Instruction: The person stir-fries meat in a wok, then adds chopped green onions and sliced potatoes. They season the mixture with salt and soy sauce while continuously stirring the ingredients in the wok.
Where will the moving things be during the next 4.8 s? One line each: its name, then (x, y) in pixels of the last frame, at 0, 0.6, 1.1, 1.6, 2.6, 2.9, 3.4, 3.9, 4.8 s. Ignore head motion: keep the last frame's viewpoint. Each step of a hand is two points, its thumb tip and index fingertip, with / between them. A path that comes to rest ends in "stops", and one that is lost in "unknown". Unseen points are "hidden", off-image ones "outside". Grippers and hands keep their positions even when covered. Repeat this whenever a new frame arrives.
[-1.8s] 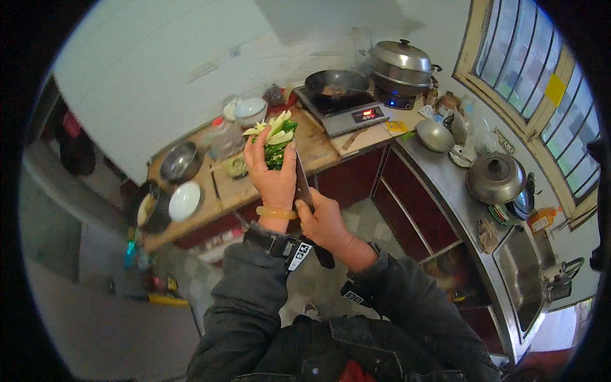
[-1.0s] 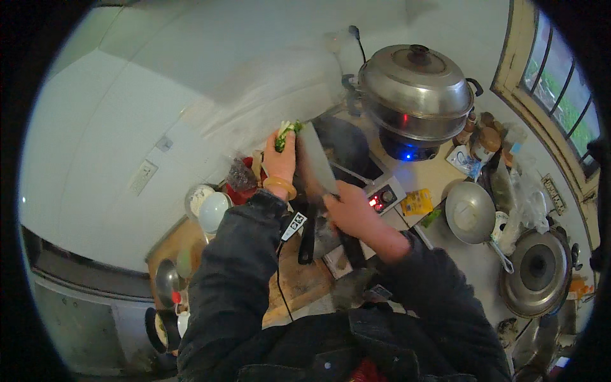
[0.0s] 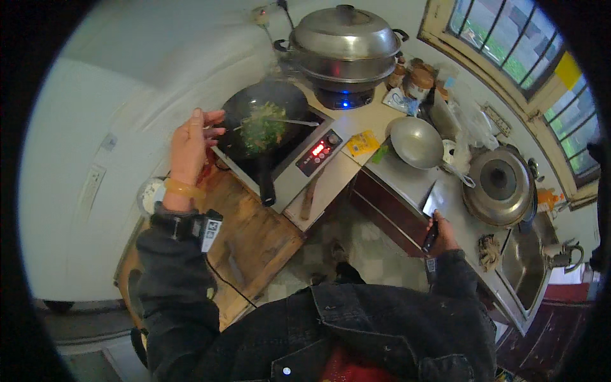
metal spatula: (296, 122) (287, 124) (280, 110) (273, 112) (258, 117) (258, 138) (278, 123) (273, 146) hidden
plastic oil bottle with red cap: (178, 302) (178, 302) (178, 302) (178, 302) (178, 302) (178, 302) (178, 302) (171, 312) (160, 315)
left hand: (201, 111)/(218, 115) (233, 182)/(245, 180) (220, 234)/(235, 226) (219, 269)/(232, 260) (220, 282)/(233, 274) (224, 287)/(235, 280) (216, 323)/(213, 328) (197, 300)/(179, 324) (187, 347)/(189, 344)
right hand: (436, 213)/(434, 221) (321, 130)/(324, 128) (293, 110)/(298, 108) (290, 110)/(295, 107) (268, 113)/(271, 109) (272, 129)/(281, 128) (297, 119)/(304, 117) (274, 113)/(275, 109) (193, 311)/(193, 308)

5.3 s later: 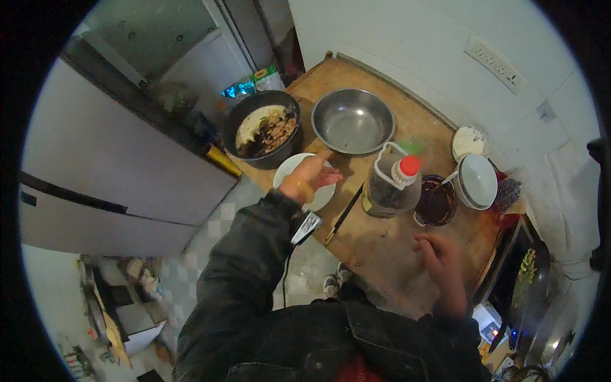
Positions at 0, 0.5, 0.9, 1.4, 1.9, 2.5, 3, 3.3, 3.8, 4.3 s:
large steel bowl: (352, 121) (346, 81) (194, 169) (139, 318) (150, 357) (139, 354) (135, 351) (133, 352) (131, 350) (129, 350)
sliced potato strips: hidden hidden hidden (108, 336) (108, 336) (108, 336) (108, 336) (108, 335) (108, 338) (123, 355)
left hand: (326, 154)/(329, 160) (320, 122)/(326, 115) (186, 221)/(187, 205) (154, 332)/(154, 327) (160, 361)/(160, 357) (145, 360)/(147, 359) (137, 355)/(141, 360) (136, 355)/(140, 360) (135, 353)/(139, 357) (131, 354)/(135, 357)
right hand: (422, 244)/(419, 240) (425, 252)/(421, 249) (295, 236)/(296, 235) (139, 262)/(144, 263) (106, 294)/(109, 294) (101, 323)/(103, 321) (105, 330)/(104, 325) (107, 330)/(106, 325) (114, 334)/(112, 330) (116, 343)/(116, 342)

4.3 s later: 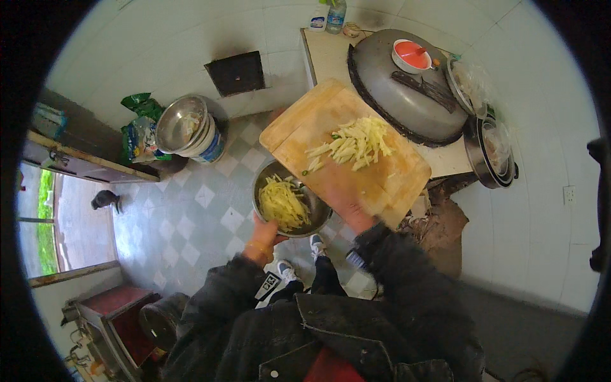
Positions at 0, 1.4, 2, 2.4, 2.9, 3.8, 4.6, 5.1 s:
large steel bowl: (292, 198) (298, 192) (303, 194) (306, 197) (308, 196) (298, 182) (301, 187) (306, 190)
sliced potato strips: (284, 202) (296, 195) (299, 197) (301, 199) (302, 200) (295, 189) (298, 193) (302, 196)
left hand: (278, 217)/(269, 205) (286, 208)/(276, 200) (289, 211)/(280, 203) (292, 216)/(283, 206) (295, 214)/(285, 206) (290, 207)/(281, 199) (295, 212)/(282, 206) (299, 217)/(287, 209)
right hand: (323, 175)/(328, 166) (320, 148)/(320, 139) (339, 176)/(348, 156) (382, 148)/(390, 134) (327, 186)/(326, 167) (350, 136)/(358, 120) (340, 157)/(345, 136) (332, 164)/(333, 163)

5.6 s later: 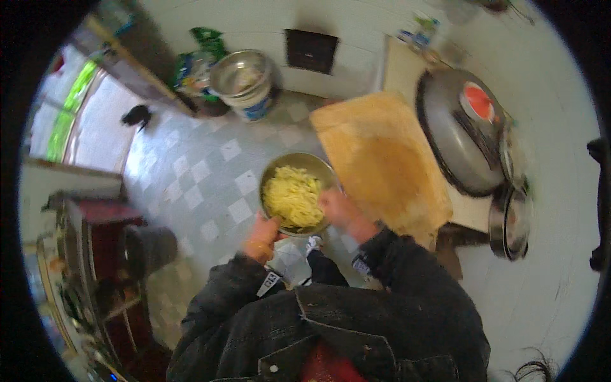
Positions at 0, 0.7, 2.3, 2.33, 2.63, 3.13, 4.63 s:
large steel bowl: (298, 195) (140, 303) outside outside outside hidden hidden
sliced potato strips: (293, 197) (158, 283) outside outside outside outside outside
left hand: (279, 216)/(275, 210) (149, 320)/(143, 313) outside outside outside unknown
right hand: (329, 198)/(332, 199) (246, 193)/(252, 191) outside outside outside outside outside

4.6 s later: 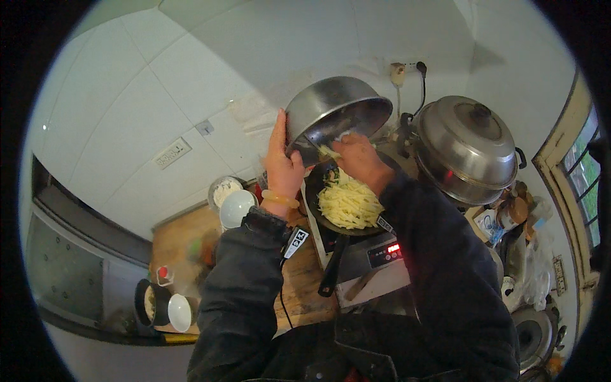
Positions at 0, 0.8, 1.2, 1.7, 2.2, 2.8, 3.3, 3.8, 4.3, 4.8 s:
large steel bowl: (337, 117) (335, 139) (330, 142) (320, 132) (301, 126) (384, 200) outside outside outside hidden
left hand: (288, 152)/(277, 111) (288, 171)/(277, 132) (281, 176)/(270, 136) (273, 174)/(252, 137) (260, 175)/(236, 139) (306, 255)/(309, 228) outside/(459, 360) outside/(436, 376) (321, 357)/(319, 337) (276, 290)/(286, 280)
right hand: (337, 156)/(336, 148) (333, 161)/(330, 156) (346, 154)/(344, 149) (337, 181)/(332, 172) (353, 196)/(352, 192) (433, 323)/(438, 293) outside outside unknown

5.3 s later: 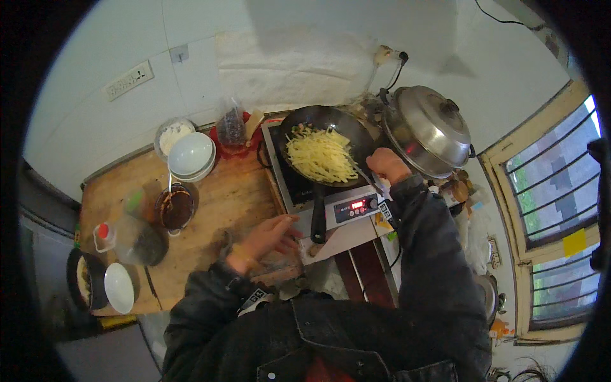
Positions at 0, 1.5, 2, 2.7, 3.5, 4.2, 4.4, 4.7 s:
metal spatula: (365, 176) (367, 149) (368, 148) (356, 145) (377, 137) (343, 161) (360, 141) (362, 116)
left hand: (289, 218)/(299, 220) (293, 219)/(295, 204) (295, 219)/(295, 203) stops
right hand: (369, 173)/(372, 172) (381, 152)/(383, 151) (379, 149)/(383, 147) (368, 150)/(371, 152) (391, 137)/(396, 137) (361, 160)/(364, 159) (376, 145)/(379, 142) (367, 127)/(371, 124)

